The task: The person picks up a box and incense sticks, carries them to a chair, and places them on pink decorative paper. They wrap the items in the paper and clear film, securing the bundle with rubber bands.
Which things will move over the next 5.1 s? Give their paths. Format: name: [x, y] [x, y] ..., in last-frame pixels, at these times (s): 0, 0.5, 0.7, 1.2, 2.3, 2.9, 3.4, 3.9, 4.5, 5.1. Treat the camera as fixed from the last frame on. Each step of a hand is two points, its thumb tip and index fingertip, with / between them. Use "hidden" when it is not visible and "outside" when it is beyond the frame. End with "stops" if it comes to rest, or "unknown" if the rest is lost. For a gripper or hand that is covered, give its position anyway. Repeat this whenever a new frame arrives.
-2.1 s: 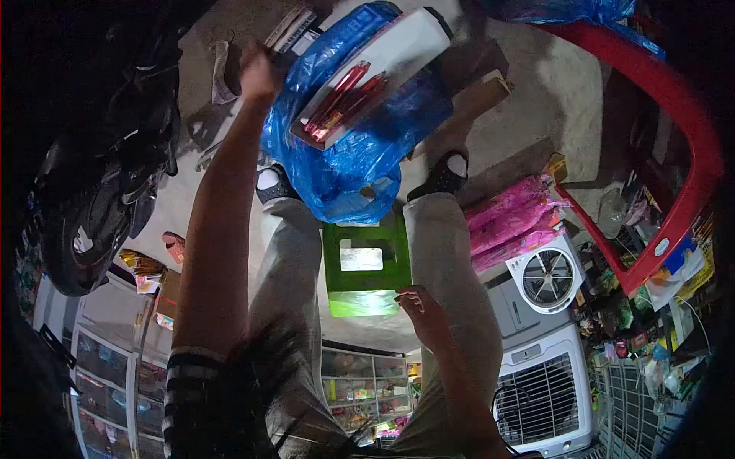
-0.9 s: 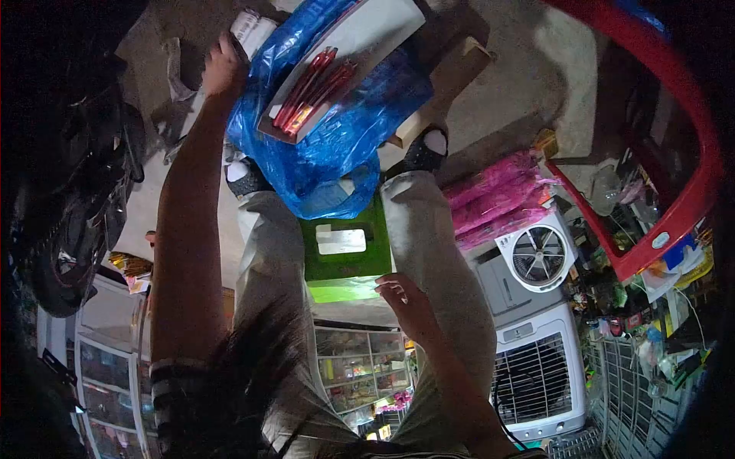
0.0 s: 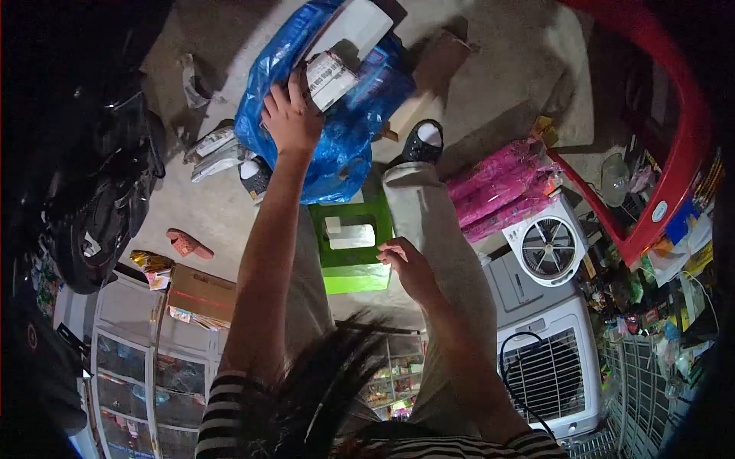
newspaper-wrapped packets: [326, 80] [314, 91] [310, 91] [324, 93] [350, 260] [479, 366] [463, 438] outside outside hidden
open red and white box of candles: [347, 48] [347, 48] [333, 64] [333, 74] [341, 238] [559, 360] [486, 448] outside outside outside
left hand: [320, 109]/[295, 69] [303, 79]/[286, 69] [293, 69]/[291, 67] [309, 89]/[307, 72] [318, 253]/[353, 223] [582, 433]/[516, 279] outside/[468, 422] outside outside [633, 285]/[631, 277]
right hand: [385, 251]/[382, 245] [327, 102]/[327, 101] [332, 81]/[325, 84] [348, 70]/[338, 74] [395, 238]/[398, 213] [586, 446]/[580, 328] [504, 442]/[504, 401] outside outside outside

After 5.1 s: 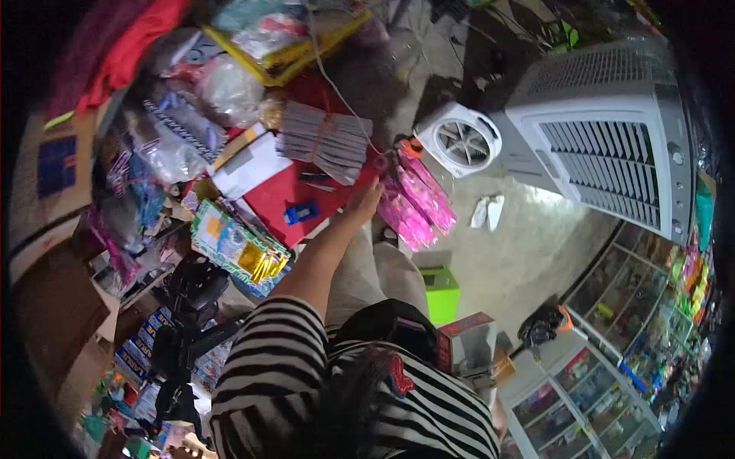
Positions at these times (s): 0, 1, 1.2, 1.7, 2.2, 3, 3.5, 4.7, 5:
newspaper-wrapped packets: hidden [474, 403] [465, 418] [464, 415] [469, 416] [477, 388] [445, 425] [531, 384] [582, 363]
open red and white box of candles: [469, 350] [467, 370] [458, 384] [450, 372] [453, 376] [456, 349] [434, 383] [545, 356] [592, 339]
clear tape roll: [381, 163] [357, 207] [353, 203] hidden hidden hidden hidden hidden hidden
orange-handled scissors: [330, 189] [330, 189] [332, 190] [393, 242] [503, 359] hidden hidden hidden hidden
blue tape dispenser: [301, 213] [301, 213] [301, 213] [301, 213] [301, 213] [302, 212] [306, 208] [495, 216] [575, 237]
left hand: [374, 197]/[378, 186] [348, 197]/[352, 199] [347, 189]/[349, 193] [395, 253]/[396, 247] [469, 347]/[472, 342] [298, 199]/[314, 222] [305, 201]/[317, 214] [503, 217]/[483, 206] [570, 246]/[571, 228]
right hand: [488, 383]/[487, 372] [465, 394]/[461, 381] [465, 400]/[462, 389] [466, 402]/[458, 385] [484, 420]/[466, 385] [484, 391]/[478, 375] [460, 420]/[444, 403] [541, 380]/[530, 373] [588, 361]/[581, 354]

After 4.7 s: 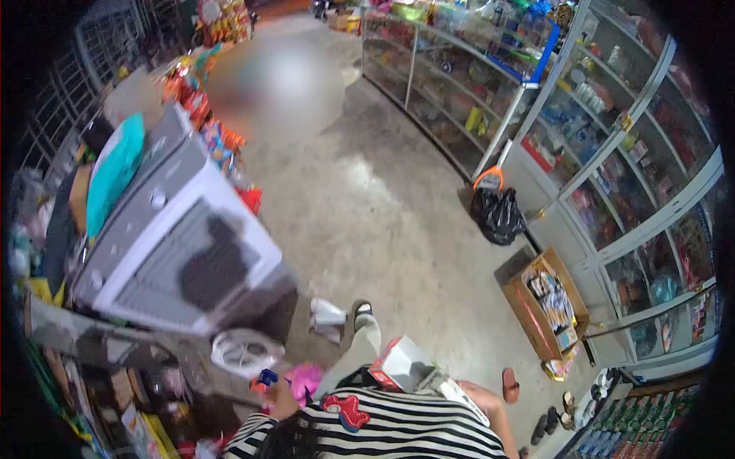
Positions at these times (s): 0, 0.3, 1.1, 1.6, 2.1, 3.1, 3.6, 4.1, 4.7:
newspaper-wrapped packets: [454, 396] [453, 283] [407, 81] [382, 40] [367, 27] [350, 12] stops
open red and white box of candles: [411, 369] [411, 261] [383, 79] [364, 41] [356, 28] [346, 13] [349, 11] stops
blue tape dispenser: [266, 379] [302, 267] [322, 108] [332, 66] [314, 67] [361, 0] [368, 5] stops
left hand: [267, 372]/[260, 385] [314, 273]/[292, 273] unknown
right hand: [452, 381]/[438, 389] [452, 269]/[440, 281] [403, 74]/[401, 85] [377, 36]/[375, 43] unknown

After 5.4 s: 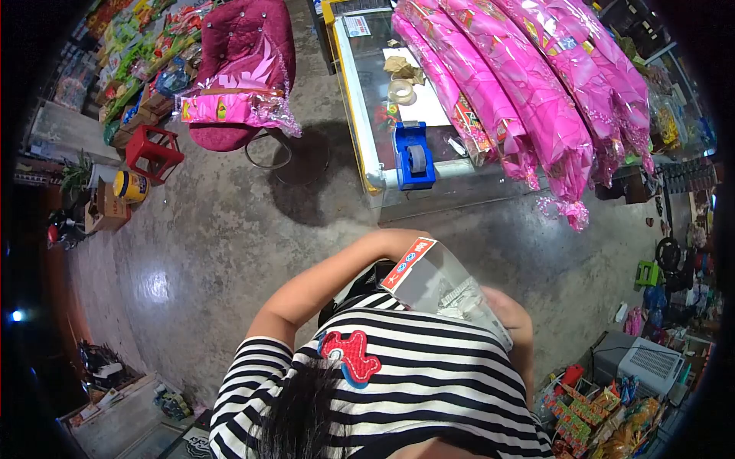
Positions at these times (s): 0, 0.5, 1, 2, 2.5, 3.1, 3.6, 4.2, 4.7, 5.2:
newspaper-wrapped packets: [474, 310] [471, 307] [472, 308] [470, 302] [430, 273] [326, 120] [353, 35] stops
open red and white box of candles: [439, 287] [440, 282] [443, 279] [436, 274] [397, 249] [308, 125] [350, 39] [357, 37] stops
orange-handled scissors: hidden hidden [353, 158] [396, 116] [396, 116] [396, 116] [396, 116] [396, 116] [396, 116] hidden
left hand: [427, 271]/[438, 264] [424, 263]/[427, 254] [317, 171]/[329, 158] [397, 289]/[408, 287] [345, 258]/[358, 253] [272, 137]/[276, 110] [339, 41]/[339, 26] [284, 86]/[308, 81] [189, 163]/[201, 159] [187, 120]/[193, 117]
right hand: [484, 300]/[457, 288] [485, 295]/[454, 283] [479, 291]/[460, 282] [471, 278]/[457, 277] [432, 236]/[417, 236] [327, 72]/[315, 94] [362, 14]/[357, 27] [310, 27]/[325, 22] [250, 124]/[259, 112] [215, 110]/[214, 84]

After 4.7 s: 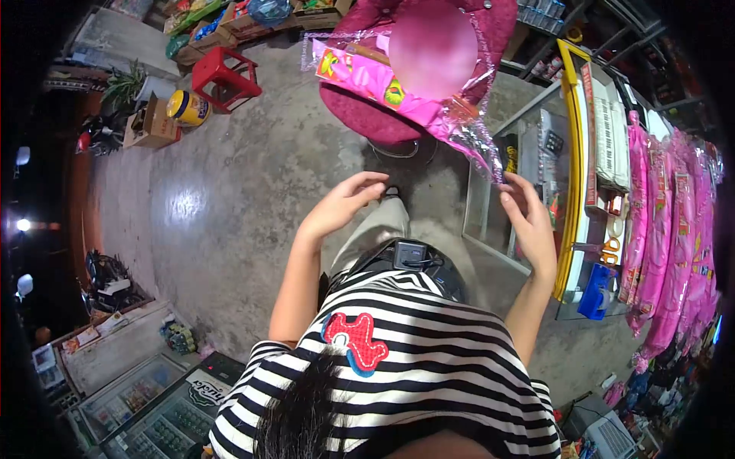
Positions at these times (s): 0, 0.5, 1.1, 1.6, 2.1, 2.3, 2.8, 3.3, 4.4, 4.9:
clear wrapping sheet with pink flower pattern: [402, 80] [394, 69] [395, 74] [390, 79] [390, 75] [390, 73] [389, 73] [392, 66] [390, 94] [381, 83]
long colourful printed box: [385, 88] [373, 83] [369, 91] [362, 112] [366, 112] [364, 112] [363, 114] [361, 103] [359, 124] [360, 123]
bunch of incense stick packs: [413, 78] [413, 78] [413, 78] [398, 83] [388, 81] [387, 91] [386, 99] [399, 79] [427, 59] [420, 39]
left hand: [381, 184]/[386, 174] [346, 88]/[349, 84] [372, 87]/[381, 80] [363, 95]/[369, 88] [364, 96]/[368, 89] [365, 94]/[372, 83] [362, 99]/[373, 83] [357, 97]/[361, 89] [354, 130]/[374, 101] [358, 115]/[371, 103]
right hand: [505, 195]/[508, 176] [398, 97]/[406, 59] [377, 92]/[382, 64] [405, 74]/[410, 60] [388, 77]/[392, 65] [384, 91]/[386, 79] [379, 96]/[387, 84] [386, 83]/[400, 72] [411, 67]/[425, 52] [408, 46]/[421, 39]

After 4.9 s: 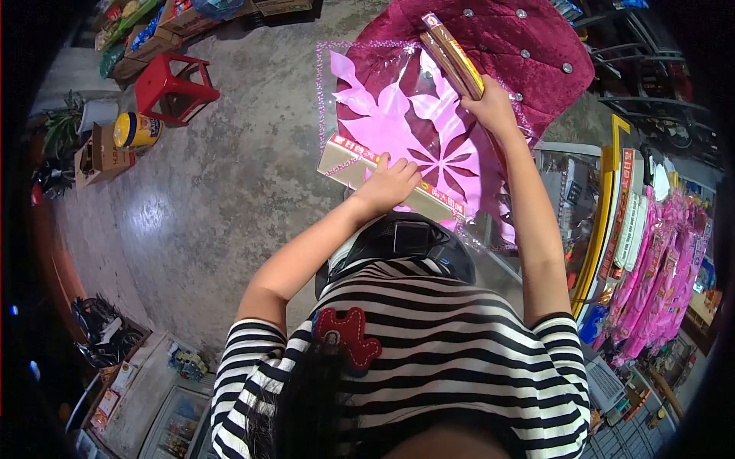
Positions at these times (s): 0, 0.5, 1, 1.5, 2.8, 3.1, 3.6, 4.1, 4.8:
clear wrapping sheet with pink flower pattern: [423, 138] [480, 87] [486, 75] [486, 70] [493, 79] stops
long colourful printed box: [394, 181] [410, 152] [417, 132] [416, 129] [419, 131] [420, 130] [418, 130] [417, 131] [414, 126]
bunch of incense stick packs: [469, 78] [561, 14] [566, 20] [472, 91] [485, 131] [483, 134] [460, 135] [453, 141] [453, 146]
left hand: [407, 190]/[421, 175] [425, 174]/[440, 164] [433, 176]/[445, 144] [425, 166]/[438, 151] [411, 127]/[410, 122] [411, 116]/[407, 111] [408, 110]/[407, 93] [398, 107]/[410, 95] [396, 105]/[405, 98]
right hand: [464, 99]/[477, 87] [544, 20]/[560, 1] [554, 30]/[571, 3] [479, 118]/[483, 81] [487, 164]/[499, 137] [485, 165]/[498, 138] [465, 155]/[471, 123] [435, 156]/[452, 120] [444, 159]/[449, 126]

